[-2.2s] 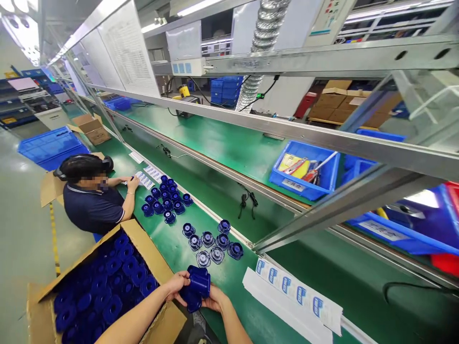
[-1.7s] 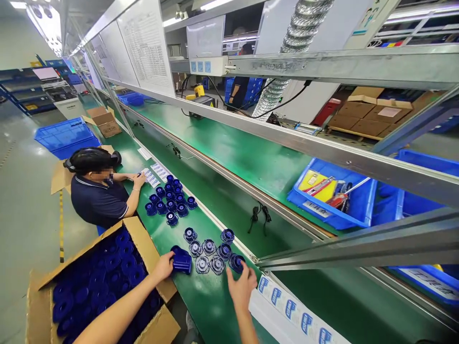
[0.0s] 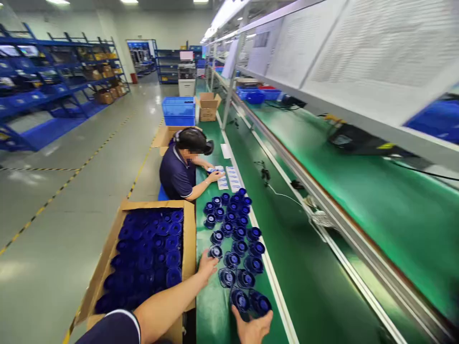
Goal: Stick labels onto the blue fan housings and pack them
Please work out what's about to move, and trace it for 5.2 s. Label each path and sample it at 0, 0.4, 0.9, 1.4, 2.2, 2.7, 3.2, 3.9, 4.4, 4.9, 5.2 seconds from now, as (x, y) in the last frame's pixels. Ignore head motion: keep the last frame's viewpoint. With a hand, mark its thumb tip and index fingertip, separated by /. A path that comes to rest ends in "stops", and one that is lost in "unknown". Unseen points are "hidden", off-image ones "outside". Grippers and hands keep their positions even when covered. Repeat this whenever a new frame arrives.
blue fan housing: hidden hidden hidden hidden hidden outside outside outside outside (257, 341) (257, 341)
blue fan housing: hidden hidden hidden hidden hidden outside outside outside outside outside (236, 343)
left hand: (217, 257)/(214, 253) (144, 290)/(148, 292) (131, 282)/(135, 282) (146, 303)/(150, 303) (129, 286)/(137, 278) outside/(182, 338) outside/(231, 342) outside outside outside outside

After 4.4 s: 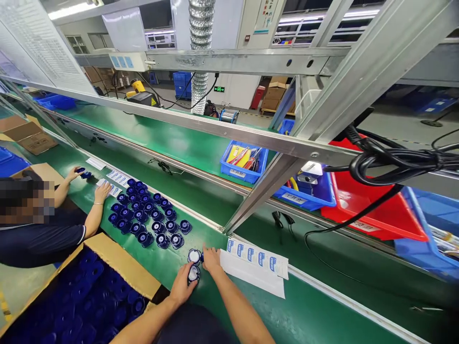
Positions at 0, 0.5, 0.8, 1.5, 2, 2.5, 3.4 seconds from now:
blue fan housing: (195, 257) (194, 248) (194, 248) (194, 248) (192, 249) (199, 237) (182, 216)
blue fan housing: (193, 273) (191, 264) (191, 263) (183, 266) (174, 267) (146, 257) (148, 258)
left hand: (194, 283)/(194, 263) (204, 291)/(200, 268) (201, 285)/(201, 268) unknown
right hand: (206, 264)/(204, 248) (205, 287)/(205, 269) (203, 285)/(202, 275) (186, 273)/(186, 259) (193, 256)/(191, 245) (200, 238)/(201, 230) (180, 214)/(181, 209)

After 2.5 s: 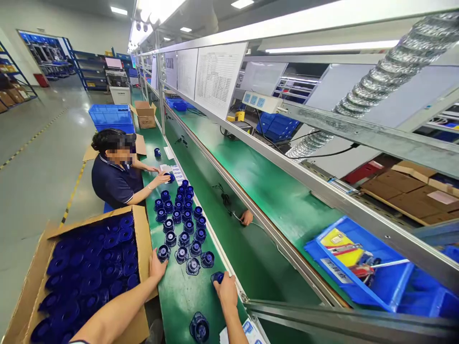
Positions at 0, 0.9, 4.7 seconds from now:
blue fan housing: (217, 279) (211, 242) hidden
left hand: (166, 261)/(158, 248) (202, 314)/(202, 298) outside
right hand: (219, 282)/(223, 274) (212, 239)/(215, 236) (71, 308)/(84, 274)

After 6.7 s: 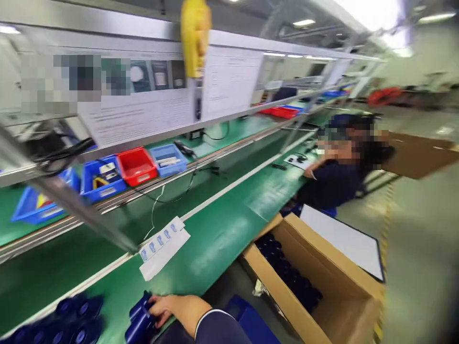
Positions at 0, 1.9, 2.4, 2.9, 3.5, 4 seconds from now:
blue fan housing: hidden hidden hidden (154, 317) (154, 318) (121, 325)
blue fan housing: hidden hidden hidden (171, 300) (185, 292) (132, 300)
small blue plastic piece: hidden hidden hidden (143, 333) (149, 342) outside

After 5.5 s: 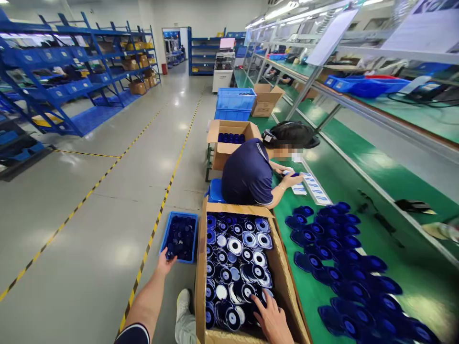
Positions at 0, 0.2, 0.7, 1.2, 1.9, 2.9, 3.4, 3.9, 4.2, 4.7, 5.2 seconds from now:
blue fan housing: hidden hidden hidden (222, 263) (233, 270) (320, 296) (312, 295) stops
blue fan housing: hidden hidden hidden (251, 284) (258, 291) outside outside outside stops
blue fan housing: hidden hidden hidden hidden hidden hidden hidden (217, 322) (217, 322) (241, 304) outside
blue fan housing: hidden hidden hidden hidden hidden hidden hidden (208, 267) (205, 272) (214, 274) hidden
left hand: (167, 246)/(170, 248) (169, 245)/(172, 249) (194, 289)/(191, 286) (229, 273)/(229, 266) (231, 274)/(238, 268) (336, 319)/(343, 312) (216, 278)/(214, 262) (217, 272)/(214, 264) (216, 272)/(212, 265) (214, 266)/(215, 262) unknown
right hand: (258, 308)/(249, 295) (258, 304)/(250, 293) (253, 292)/(246, 280) (258, 300)/(248, 288) (266, 304)/(261, 297) outside outside (214, 330)/(211, 299) (210, 324)/(209, 302) (235, 326)/(236, 306) outside

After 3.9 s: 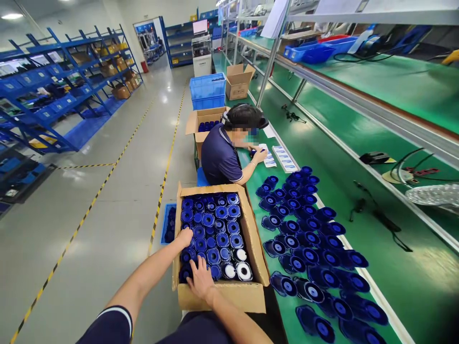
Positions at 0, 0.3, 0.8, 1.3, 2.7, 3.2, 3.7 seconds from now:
blue fan housing: (188, 274) (188, 274) (206, 257) outside (428, 319) (426, 316) hidden
blue fan housing: (188, 239) (186, 243) (191, 242) hidden outside hidden hidden
right hand: (191, 280)/(190, 261) (189, 277)/(189, 263) (204, 274)/(206, 262) outside outside/(424, 318) unknown

